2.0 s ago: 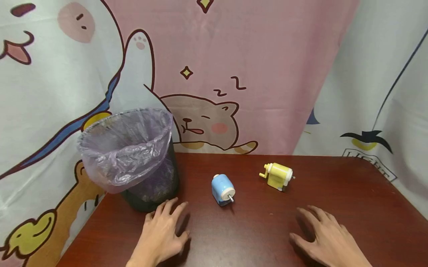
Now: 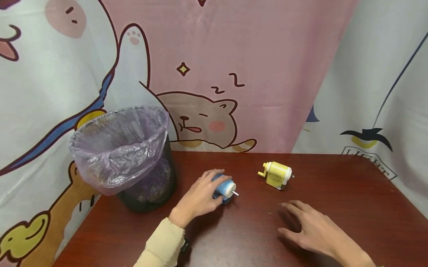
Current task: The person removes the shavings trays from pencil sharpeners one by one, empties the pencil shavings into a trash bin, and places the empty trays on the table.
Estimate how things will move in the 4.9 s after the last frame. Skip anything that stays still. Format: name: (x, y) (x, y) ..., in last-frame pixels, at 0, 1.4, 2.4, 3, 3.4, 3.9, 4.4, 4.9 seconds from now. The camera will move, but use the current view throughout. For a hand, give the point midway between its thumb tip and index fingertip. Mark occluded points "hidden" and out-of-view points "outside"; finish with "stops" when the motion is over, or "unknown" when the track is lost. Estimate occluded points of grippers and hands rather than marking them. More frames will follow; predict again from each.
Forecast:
blue pencil sharpener: (225, 188) (226, 188) (225, 189) (228, 192) (235, 196) (241, 201) (243, 203) (242, 205)
left hand: (232, 188) (236, 187) (236, 188) (239, 192) (248, 196) (254, 202) (255, 204) (256, 207)
right hand: (283, 219) (274, 211) (271, 210) (269, 210) (264, 207) (258, 203) (254, 206) (253, 210)

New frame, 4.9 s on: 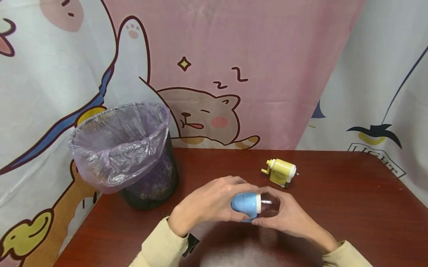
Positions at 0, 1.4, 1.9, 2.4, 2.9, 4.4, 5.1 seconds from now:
blue pencil sharpener: (245, 205) (240, 209) (240, 209) (237, 208) (234, 209) (229, 208) (227, 207)
left hand: (259, 206) (255, 209) (254, 210) (251, 210) (248, 211) (243, 210) (241, 208)

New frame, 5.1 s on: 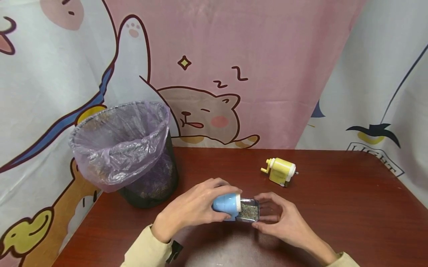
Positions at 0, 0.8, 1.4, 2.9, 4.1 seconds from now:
clear shavings tray: (249, 210) (252, 205) (258, 196) (278, 177) (268, 170)
left hand: (241, 207) (234, 202) (233, 207) (239, 210) (227, 205)
right hand: (259, 214) (263, 208) (270, 200) (291, 181) (281, 173)

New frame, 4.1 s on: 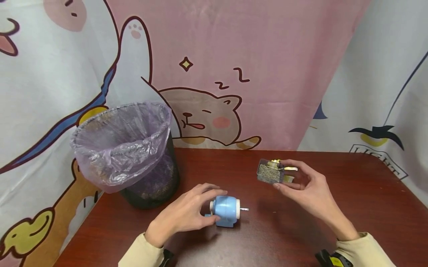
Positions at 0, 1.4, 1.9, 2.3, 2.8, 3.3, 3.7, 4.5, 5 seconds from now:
clear shavings tray: (270, 171) (248, 146) (228, 134) (212, 126) (196, 121) (191, 119) (187, 118) (191, 118) (184, 103)
black trash bin with purple liner: (130, 154) (130, 154) (130, 154) (130, 154) (130, 154) (130, 154) (130, 154) (132, 148) (132, 146)
left hand: (228, 207) (217, 201) (219, 202) (219, 202) (214, 200) (201, 191) (153, 156) (141, 142) (139, 138)
right hand: (283, 175) (260, 148) (241, 134) (224, 126) (208, 120) (203, 118) (199, 118) (202, 117) (192, 103)

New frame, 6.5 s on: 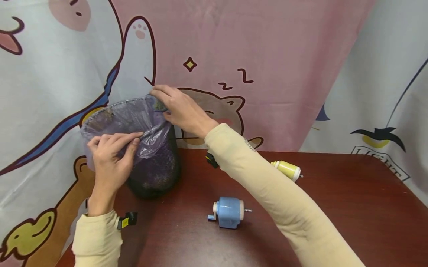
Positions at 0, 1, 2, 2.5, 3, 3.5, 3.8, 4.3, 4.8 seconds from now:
right hand: (161, 102) (155, 104) (158, 108) (152, 113) (154, 117) (155, 113) (156, 113) (158, 107) (165, 106)

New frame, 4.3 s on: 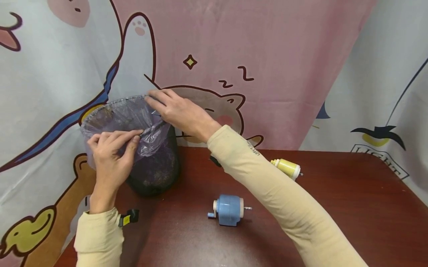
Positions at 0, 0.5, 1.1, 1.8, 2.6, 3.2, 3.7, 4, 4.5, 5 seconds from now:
clear shavings tray: (155, 108) (160, 103) (165, 106) (167, 107) (176, 107) (185, 106) (191, 111) (194, 112) (202, 116) (212, 118)
left hand: (143, 134) (143, 134) (143, 135) (143, 136) (142, 134) (142, 132) (146, 134) (148, 133) (153, 137) (162, 141)
right hand: (158, 105) (165, 104) (171, 103) (174, 103) (184, 103) (194, 104) (200, 109) (204, 111) (212, 114) (222, 117)

